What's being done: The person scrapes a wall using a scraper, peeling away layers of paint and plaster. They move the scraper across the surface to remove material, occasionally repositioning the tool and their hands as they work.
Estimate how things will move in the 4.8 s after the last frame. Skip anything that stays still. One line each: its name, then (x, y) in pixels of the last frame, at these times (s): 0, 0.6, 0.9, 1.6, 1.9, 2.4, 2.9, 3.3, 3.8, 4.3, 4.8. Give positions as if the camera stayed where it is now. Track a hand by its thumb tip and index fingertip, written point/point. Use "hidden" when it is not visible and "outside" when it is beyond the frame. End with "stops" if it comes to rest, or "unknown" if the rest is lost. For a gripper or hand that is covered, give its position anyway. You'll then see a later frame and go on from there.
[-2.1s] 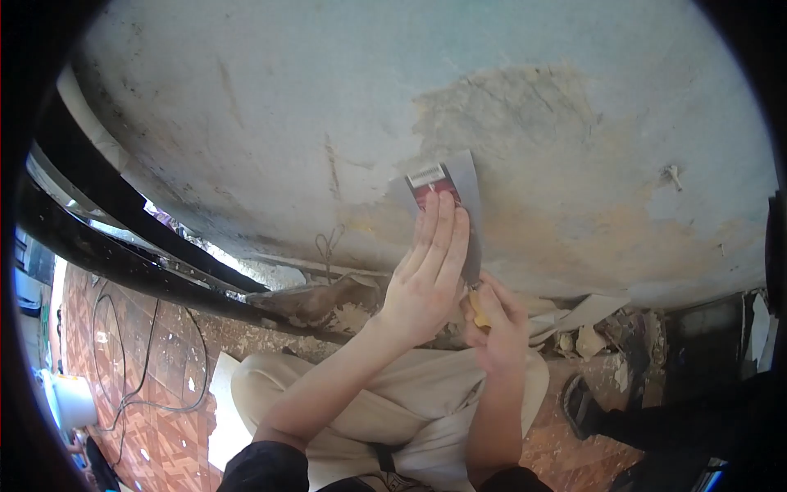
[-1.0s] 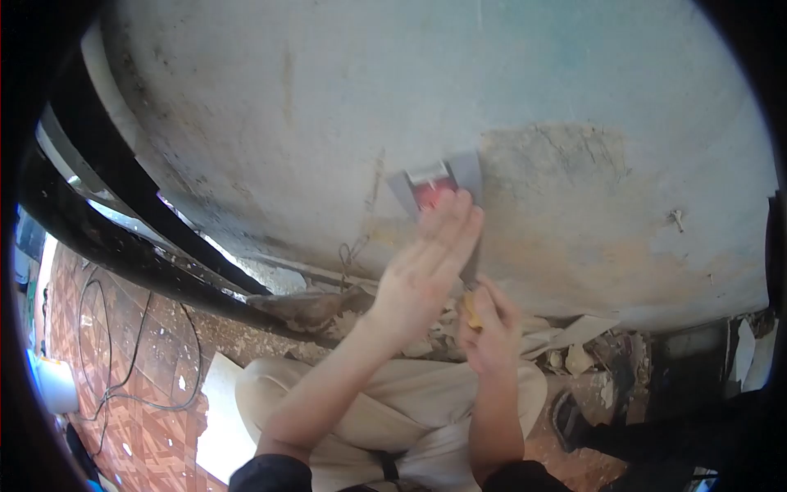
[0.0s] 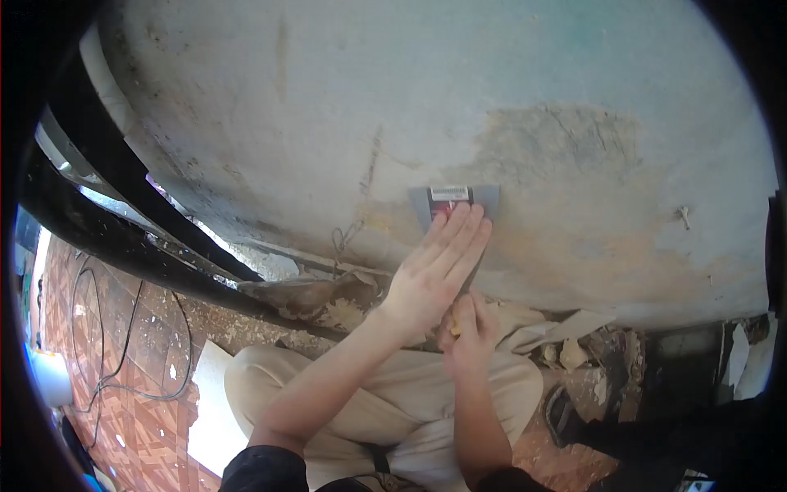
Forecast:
metal scraper with yellow handle and red label: (455, 247) (473, 246) (462, 249) (492, 245) (483, 245) (475, 238) (474, 238) (488, 240) (478, 233) (469, 234) (477, 230)
left hand: (463, 275)/(481, 219) (459, 271)/(488, 217) (456, 268)/(490, 214) (461, 262)/(486, 210) (468, 272)/(489, 220) (469, 274)/(492, 223) (471, 273)/(489, 222) (475, 276)/(502, 229) (464, 262)/(480, 214) (472, 273)/(494, 225) (466, 275)/(486, 226)
right hand: (466, 298)/(460, 281) (481, 297)/(471, 281) (479, 295)/(470, 285) (509, 302)/(500, 279) (503, 299)/(494, 279) (495, 294)/(488, 278) (501, 294)/(494, 278) (514, 296)/(501, 279) (506, 289)/(495, 277) (499, 300)/(489, 283) (506, 285)/(499, 273)

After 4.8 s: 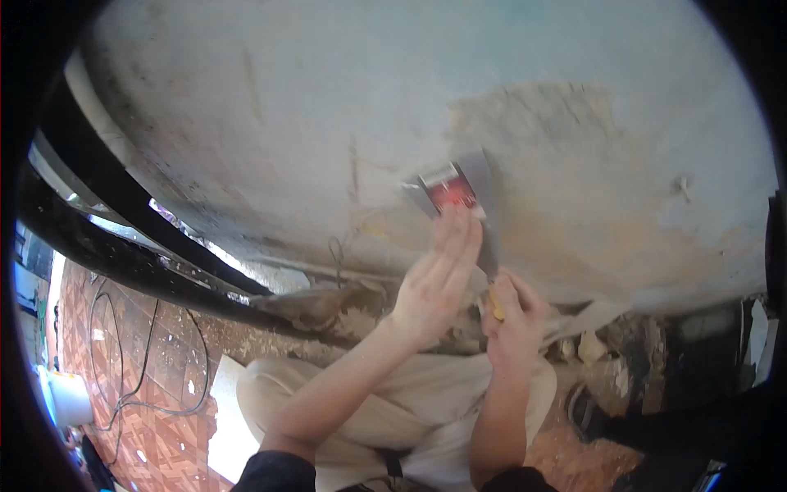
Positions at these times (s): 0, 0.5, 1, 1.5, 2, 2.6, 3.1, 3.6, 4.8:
metal scraper with yellow handle and red label: (467, 226) (469, 222) (487, 233) (471, 230) (463, 233) (469, 231) (462, 230) (488, 228) (450, 238)
left hand: (460, 273)/(473, 222) (463, 265)/(479, 217) (466, 265)/(483, 219) (462, 269)/(479, 224) (459, 268)/(484, 221) (453, 266)/(485, 214) (450, 258)/(477, 208) (455, 257)/(483, 205) (444, 269)/(472, 208)
right hand: (503, 281)/(496, 269) (489, 285)/(488, 267) (510, 285)/(505, 270) (500, 285)/(491, 272) (484, 285)/(476, 276) (505, 286)/(493, 280) (477, 300)/(474, 275) (521, 286)/(516, 269) (477, 294)/(483, 276)

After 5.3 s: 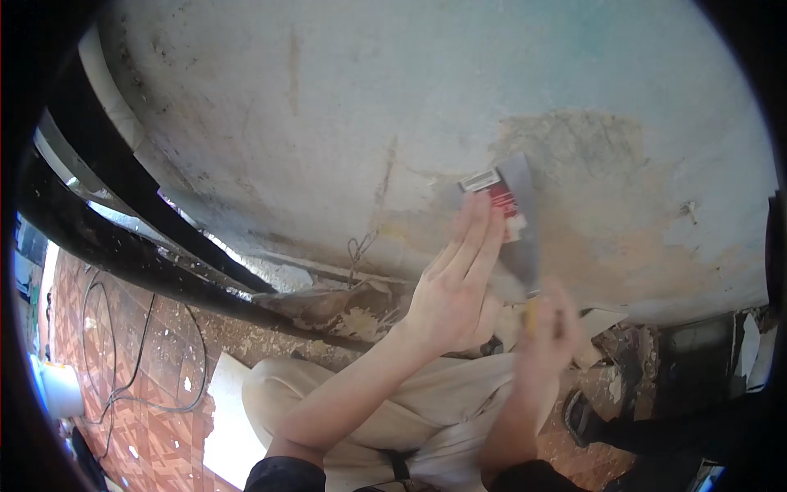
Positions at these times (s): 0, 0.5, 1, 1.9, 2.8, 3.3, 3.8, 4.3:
metal scraper with yellow handle and red label: (505, 234) (508, 239) (516, 242) (519, 243) (513, 243) (520, 246) (518, 217) (515, 238)
left hand: (479, 287)/(492, 213) (516, 290)/(498, 214) (538, 307)/(523, 230) (535, 301)/(530, 220) (536, 310)/(533, 228) (531, 303)/(537, 233) (534, 280)/(543, 205) (520, 289)/(537, 225)
right hand: (524, 301)/(528, 284) (523, 305)/(523, 306) (523, 304)/(523, 310) (526, 301)/(527, 282) (521, 307)/(520, 290) (518, 306)/(519, 291) (521, 293)/(526, 279) (514, 305)/(514, 280)

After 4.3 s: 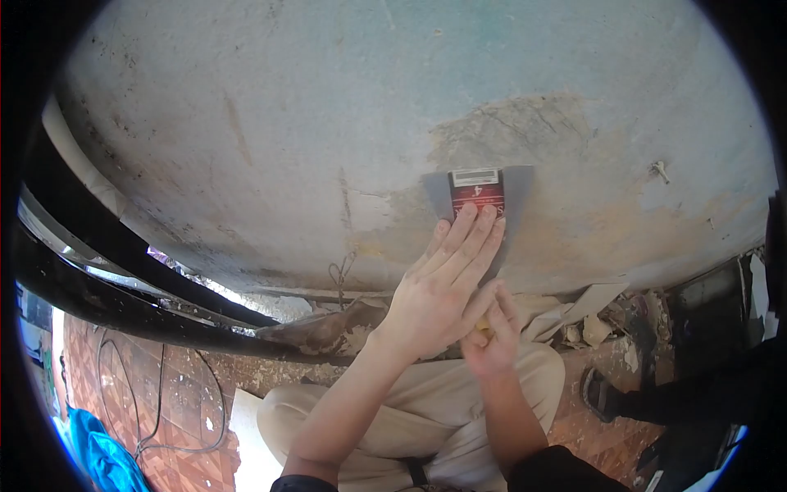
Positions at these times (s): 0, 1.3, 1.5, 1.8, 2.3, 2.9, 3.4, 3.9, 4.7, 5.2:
metal scraper with yellow handle and red label: (480, 236) (485, 237) (484, 234) (487, 236) (500, 239) (502, 230) (505, 229) (502, 231) (507, 224) (498, 227)
left hand: (492, 285)/(495, 221) (487, 278)/(498, 228) (487, 279)/(501, 229) (486, 280)/(495, 229) (499, 287)/(500, 226) (501, 294)/(493, 222) (517, 315)/(501, 225) (536, 334)/(509, 228) (532, 320)/(503, 221) (529, 316)/(503, 220)
right hand: (494, 301)/(489, 277) (492, 301)/(485, 273) (498, 310)/(482, 280) (509, 311)/(508, 274) (523, 303)/(517, 276) (527, 304)/(528, 272) (533, 304)/(536, 272) (535, 305)/(538, 275) (534, 305)/(529, 274) (532, 293)/(527, 263)

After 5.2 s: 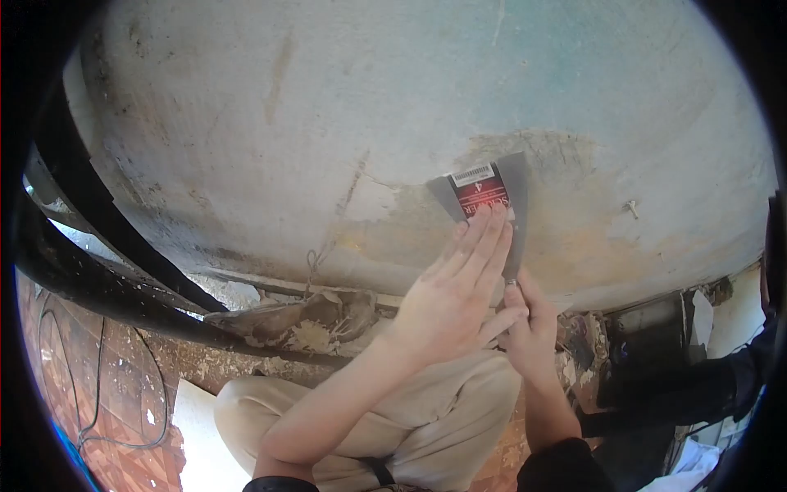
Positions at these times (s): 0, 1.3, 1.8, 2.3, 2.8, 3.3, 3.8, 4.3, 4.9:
metal scraper with yellow handle and red label: (493, 235) (504, 224) (494, 228) (475, 231) (470, 235) (466, 236) (441, 264) (432, 258) (427, 249)
left hand: (519, 315)/(508, 229) (536, 319)/(518, 234) (532, 321)/(519, 238) (522, 307)/(508, 227) (520, 307)/(511, 226) (512, 308)/(498, 236) (465, 279)/(461, 232) (413, 253)/(433, 260) (411, 240)/(433, 252)
right hand: (513, 297)/(508, 271) (528, 289)/(526, 262) (514, 290)/(513, 262) (497, 295)/(495, 268) (487, 305)/(489, 268) (490, 301)/(486, 274) (450, 321)/(440, 308) (420, 291)/(408, 294) (408, 287)/(395, 280)

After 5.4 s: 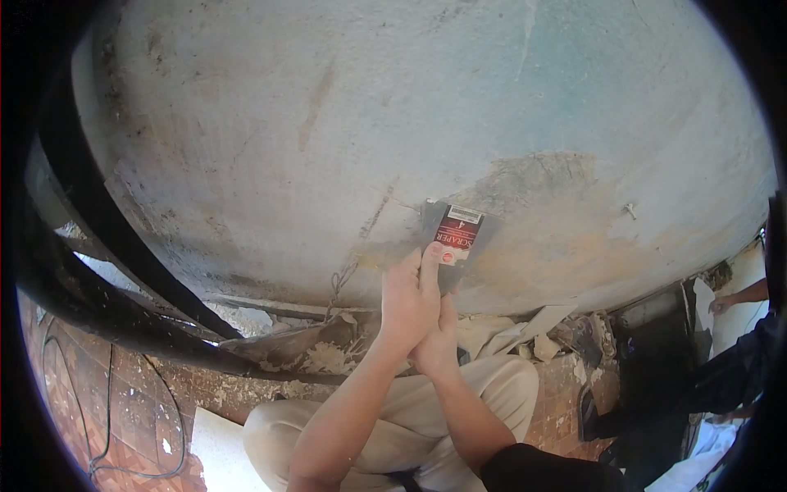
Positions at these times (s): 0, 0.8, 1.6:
metal scraper with yellow handle and red label: (448, 258) (408, 230) (461, 256)
left hand: (436, 246)/(446, 263) (390, 226)/(431, 235) (444, 240)/(471, 252)
right hand: (418, 298)/(416, 281) (453, 290)/(448, 254) (462, 305)/(450, 292)

